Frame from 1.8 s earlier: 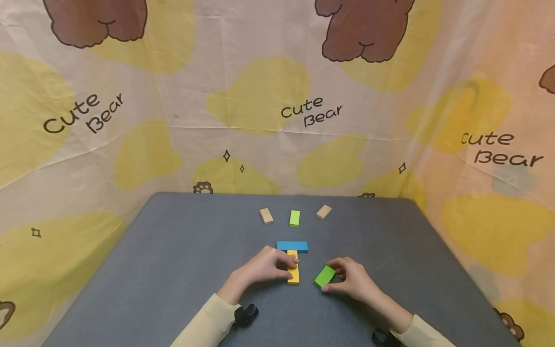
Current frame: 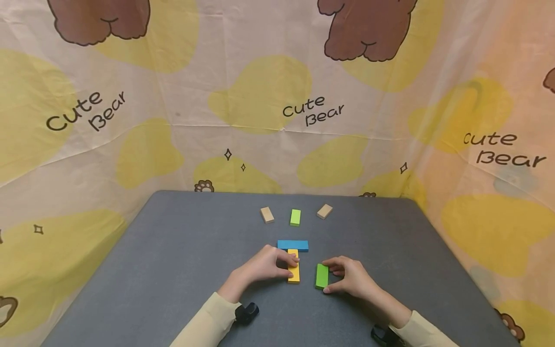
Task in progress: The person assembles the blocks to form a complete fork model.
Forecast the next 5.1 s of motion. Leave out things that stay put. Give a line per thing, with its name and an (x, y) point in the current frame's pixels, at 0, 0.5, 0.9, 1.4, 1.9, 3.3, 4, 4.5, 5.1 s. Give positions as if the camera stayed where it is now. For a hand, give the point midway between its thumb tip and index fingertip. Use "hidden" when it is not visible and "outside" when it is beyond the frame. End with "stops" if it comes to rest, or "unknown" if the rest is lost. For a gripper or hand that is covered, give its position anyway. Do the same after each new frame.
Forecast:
green block: (322, 276) (322, 276) (322, 275) (322, 276) (316, 281) (301, 294) (298, 295) stops
right hand: (319, 278) (318, 279) (319, 277) (320, 278) (313, 282) (299, 294) (297, 296) stops

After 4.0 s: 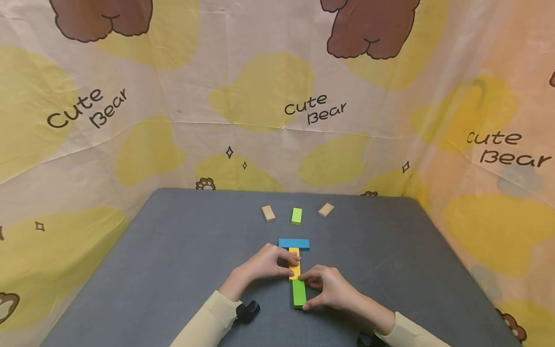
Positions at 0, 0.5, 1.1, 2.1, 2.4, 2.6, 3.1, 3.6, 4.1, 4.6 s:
right hand: (298, 295) (296, 295) (295, 296) (294, 296) (294, 296) (294, 297) (295, 296) (308, 256) (319, 228) (325, 214)

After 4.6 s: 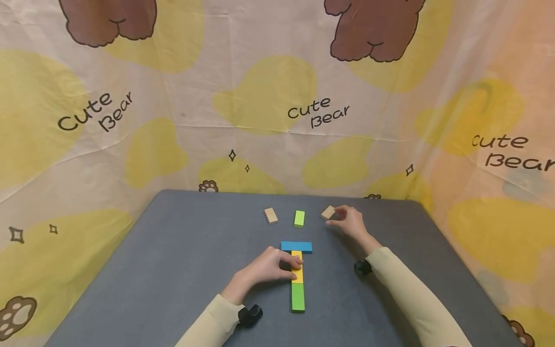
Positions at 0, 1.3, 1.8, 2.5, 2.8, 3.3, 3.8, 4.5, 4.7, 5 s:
plain wooden block: (329, 212) (328, 211) (329, 211) (326, 212) (324, 215) (322, 221) (318, 227) (313, 232) stops
right hand: (328, 216) (328, 213) (329, 213) (326, 213) (324, 216) (321, 222) (316, 228) (310, 233) stops

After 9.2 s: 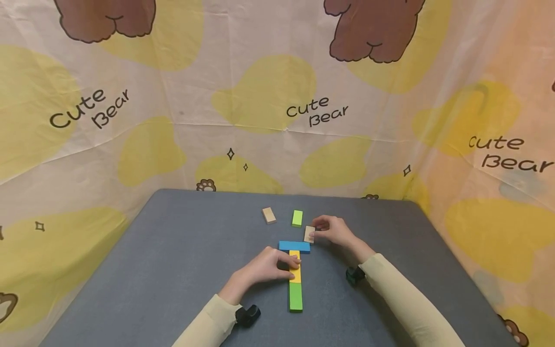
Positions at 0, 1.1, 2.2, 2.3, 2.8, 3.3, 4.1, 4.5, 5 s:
small lime green block: (297, 218) (297, 218) (297, 219) (297, 219) (297, 218) (296, 220) (294, 225) (293, 228) (295, 232)
right hand: (308, 229) (298, 214) (296, 218) (296, 218) (295, 218) (295, 220) (292, 225) (292, 228) (292, 232)

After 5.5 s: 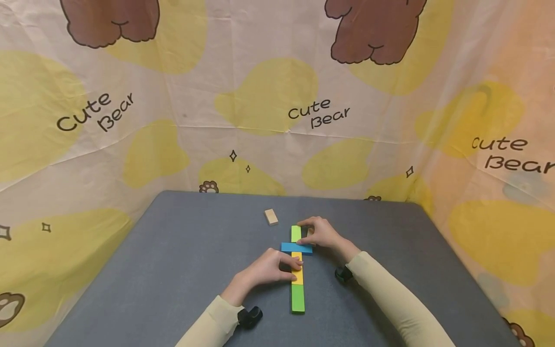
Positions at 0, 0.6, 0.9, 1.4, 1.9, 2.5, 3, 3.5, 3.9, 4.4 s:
right hand: (294, 234) (293, 235) (293, 236) (293, 236) (294, 235) (293, 235) (302, 224) (305, 236) (304, 240) (304, 242)

